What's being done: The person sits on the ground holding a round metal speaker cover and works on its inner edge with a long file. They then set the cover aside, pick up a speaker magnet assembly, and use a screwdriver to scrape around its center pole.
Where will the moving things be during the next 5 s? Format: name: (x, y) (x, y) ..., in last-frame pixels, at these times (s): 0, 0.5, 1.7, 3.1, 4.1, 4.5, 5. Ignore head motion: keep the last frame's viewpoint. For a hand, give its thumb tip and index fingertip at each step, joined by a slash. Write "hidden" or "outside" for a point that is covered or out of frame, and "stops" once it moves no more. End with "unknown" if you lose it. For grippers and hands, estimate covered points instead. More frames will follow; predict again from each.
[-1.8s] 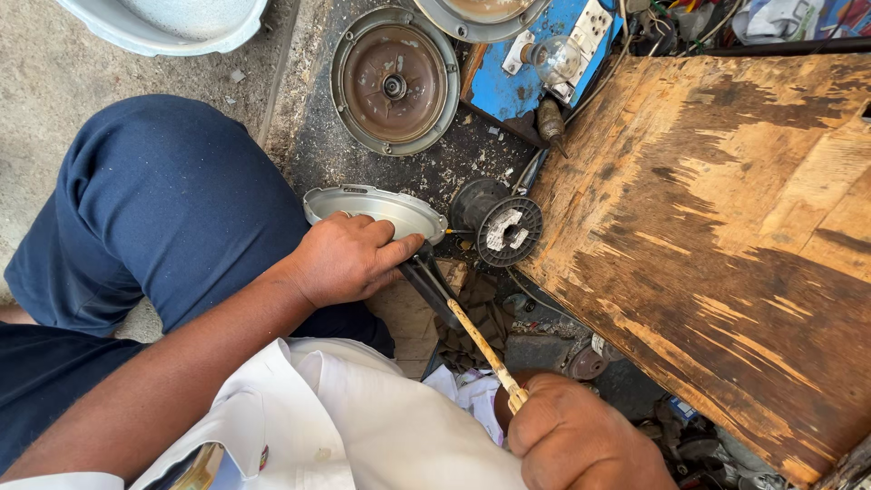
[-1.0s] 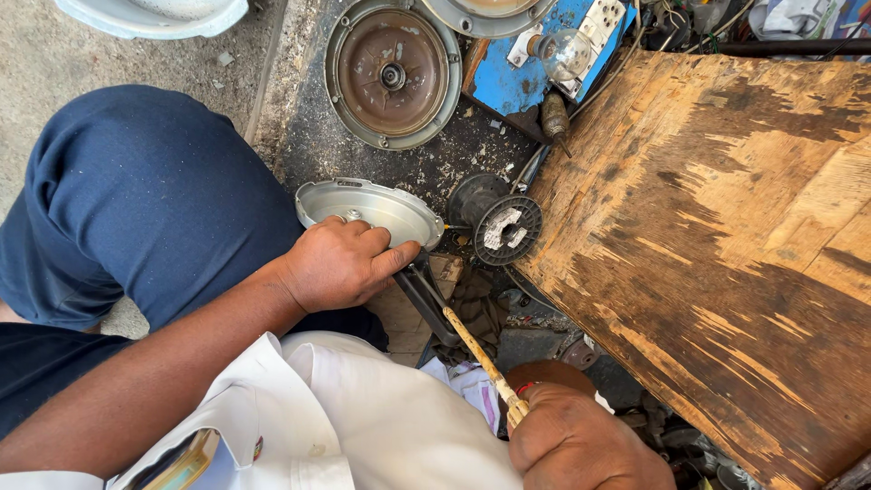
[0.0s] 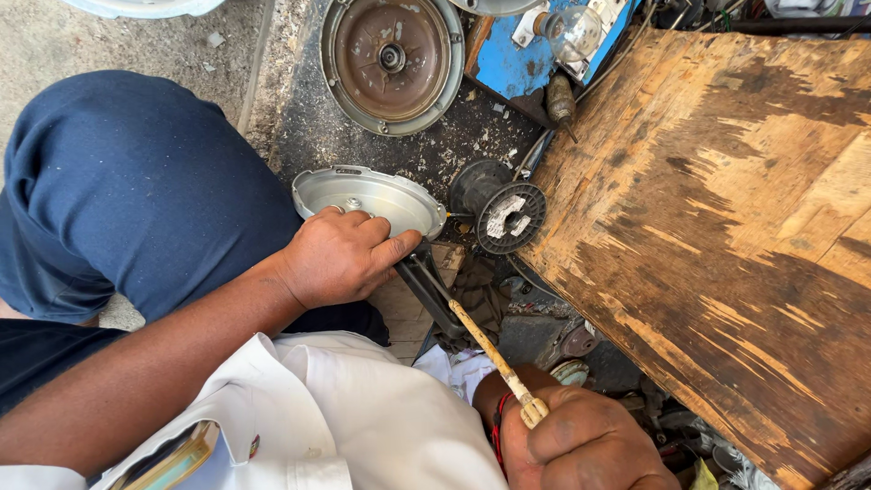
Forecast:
long screwdriver with yellowish shaft: (493, 355) (511, 347) (499, 369) (498, 340) (515, 357) (516, 360) (522, 364)
left hand: (384, 277)/(413, 236) (389, 263)/(409, 221) (391, 263)/(413, 226) (390, 264)/(408, 223) (398, 265)/(419, 224) stops
right hand: (506, 412)/(575, 453) outside outside outside/(667, 449) outside outside outside

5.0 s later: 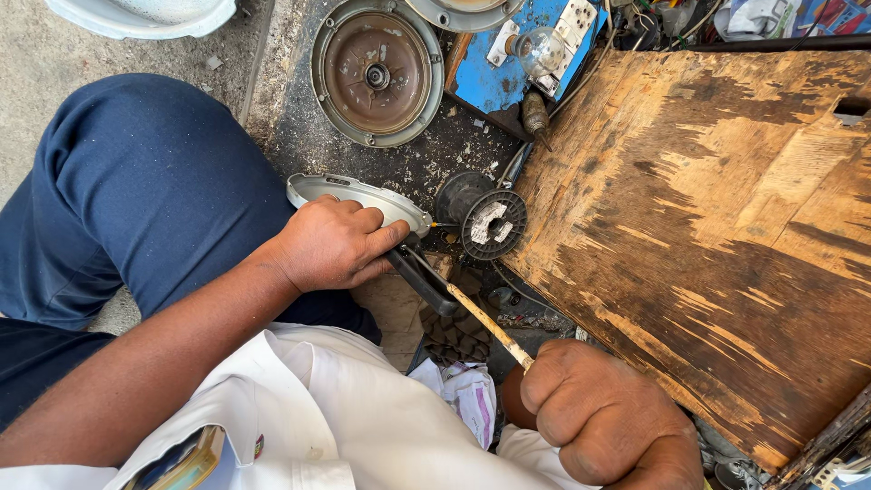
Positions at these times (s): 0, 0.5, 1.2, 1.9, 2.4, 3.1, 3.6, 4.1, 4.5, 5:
long screwdriver with yellowish shaft: (497, 332) (496, 332) (501, 328) (485, 338) (489, 334) (493, 345) (491, 329) (483, 312) (491, 335) (489, 353)
right hand: outside (650, 487)/(620, 486) outside (569, 475)/(609, 445) (573, 470)/(596, 448) (531, 401)/(532, 402) (515, 377)/(550, 418) (549, 420)/(572, 451) (650, 453)/(603, 403) outside

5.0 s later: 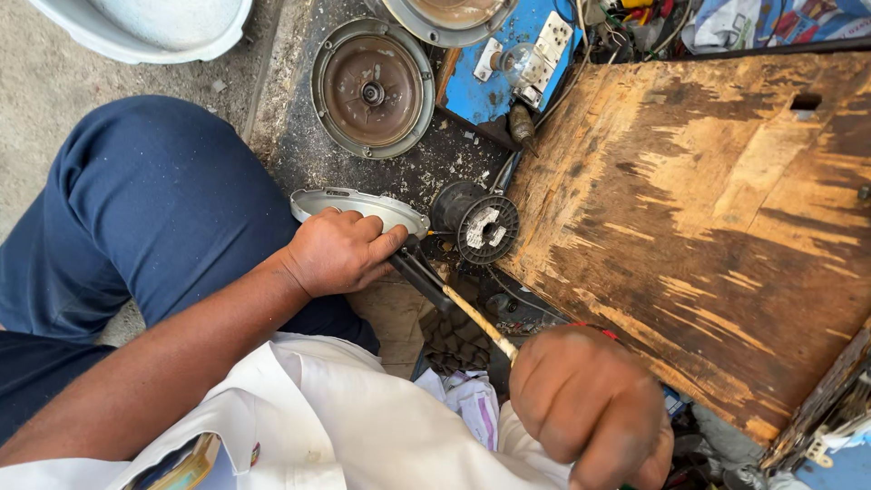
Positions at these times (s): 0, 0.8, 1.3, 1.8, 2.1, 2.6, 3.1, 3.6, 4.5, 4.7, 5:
long screwdriver with yellowish shaft: (490, 331) (485, 323) (487, 308) (487, 306) (486, 303) (493, 299) (495, 295) (493, 294) (489, 302) (490, 307) (490, 300)
right hand: outside/(586, 488) (636, 467)/(607, 410) (626, 422)/(632, 389) (651, 407)/(647, 392) (623, 438)/(636, 381) (619, 415)/(643, 372) (628, 435)/(651, 375) (614, 416)/(642, 379) (645, 404)/(635, 368) (617, 406)/(633, 368) (652, 398)/(663, 365)

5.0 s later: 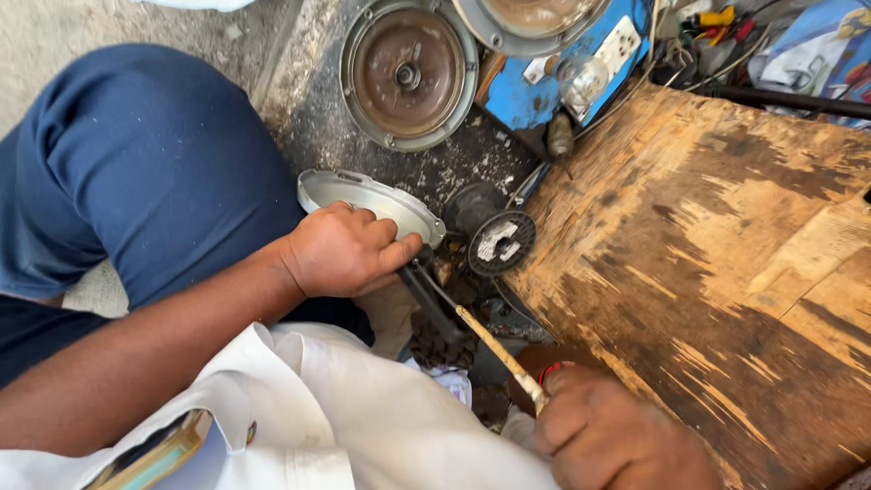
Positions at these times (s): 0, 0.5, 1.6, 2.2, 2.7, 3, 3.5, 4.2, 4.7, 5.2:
long screwdriver with yellowish shaft: (501, 354) (496, 355) (512, 350) (514, 348) (511, 350) (513, 351) (515, 350) (517, 349) (519, 349) (510, 346)
right hand: outside/(676, 474) outside/(669, 480) outside/(675, 476) outside/(691, 489) outside outside outside outside outside outside/(691, 487)

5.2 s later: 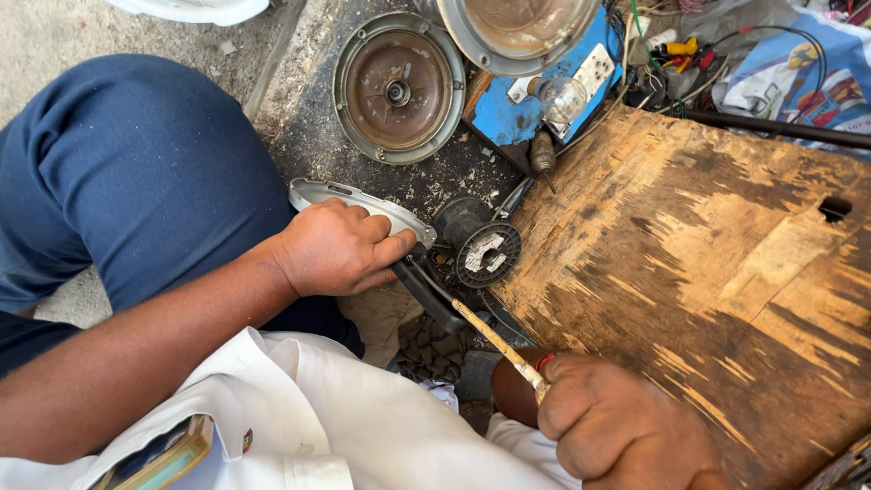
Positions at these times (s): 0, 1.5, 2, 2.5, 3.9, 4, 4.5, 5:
long screwdriver with yellowish shaft: (502, 346) (513, 363) (509, 365) (510, 365) (517, 366) (517, 366) (508, 370) (502, 362)
right hand: outside/(677, 476) outside outside outside outside outside outside outside

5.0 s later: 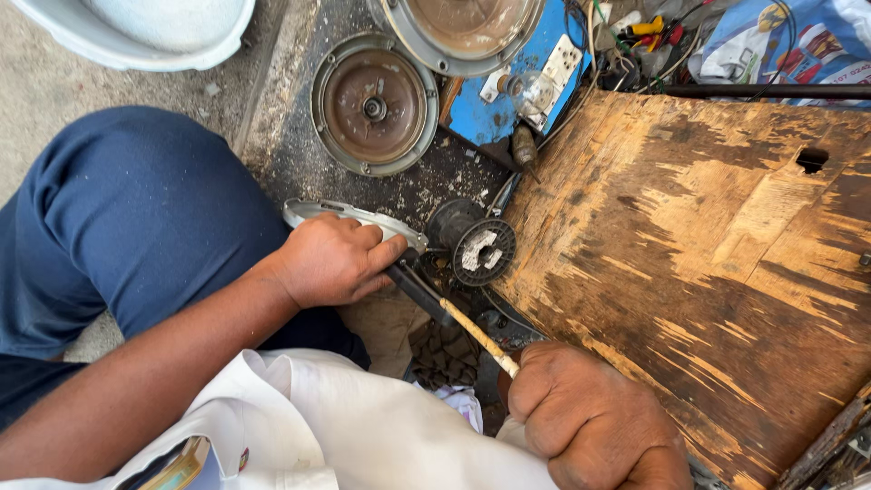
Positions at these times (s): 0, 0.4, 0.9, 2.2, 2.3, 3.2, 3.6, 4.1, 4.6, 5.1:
round metal cover with black handle: (361, 223) (362, 224) (360, 224) (362, 232) (362, 232) (363, 233) (364, 227) (360, 242) (365, 226) (365, 227)
long screwdriver with yellowish shaft: (486, 342) (489, 340) (480, 343) (495, 387) (495, 385) (499, 365) (499, 345) (493, 341) (505, 333) (525, 341)
left hand: (384, 285)/(400, 243) (383, 285)/(397, 246) (378, 286)/(395, 245) (380, 293)/(396, 256) (382, 291)/(397, 256) (380, 296)/(396, 258) (382, 288)/(398, 247) (372, 297)/(397, 273) (387, 284)/(401, 241) (383, 286)/(398, 247)
right hand: (589, 472)/(592, 462) (632, 487)/(586, 465) (644, 475)/(561, 468) outside outside outside outside/(590, 475) (673, 468)/(617, 442) (601, 489)/(607, 471) (703, 488)/(644, 454)

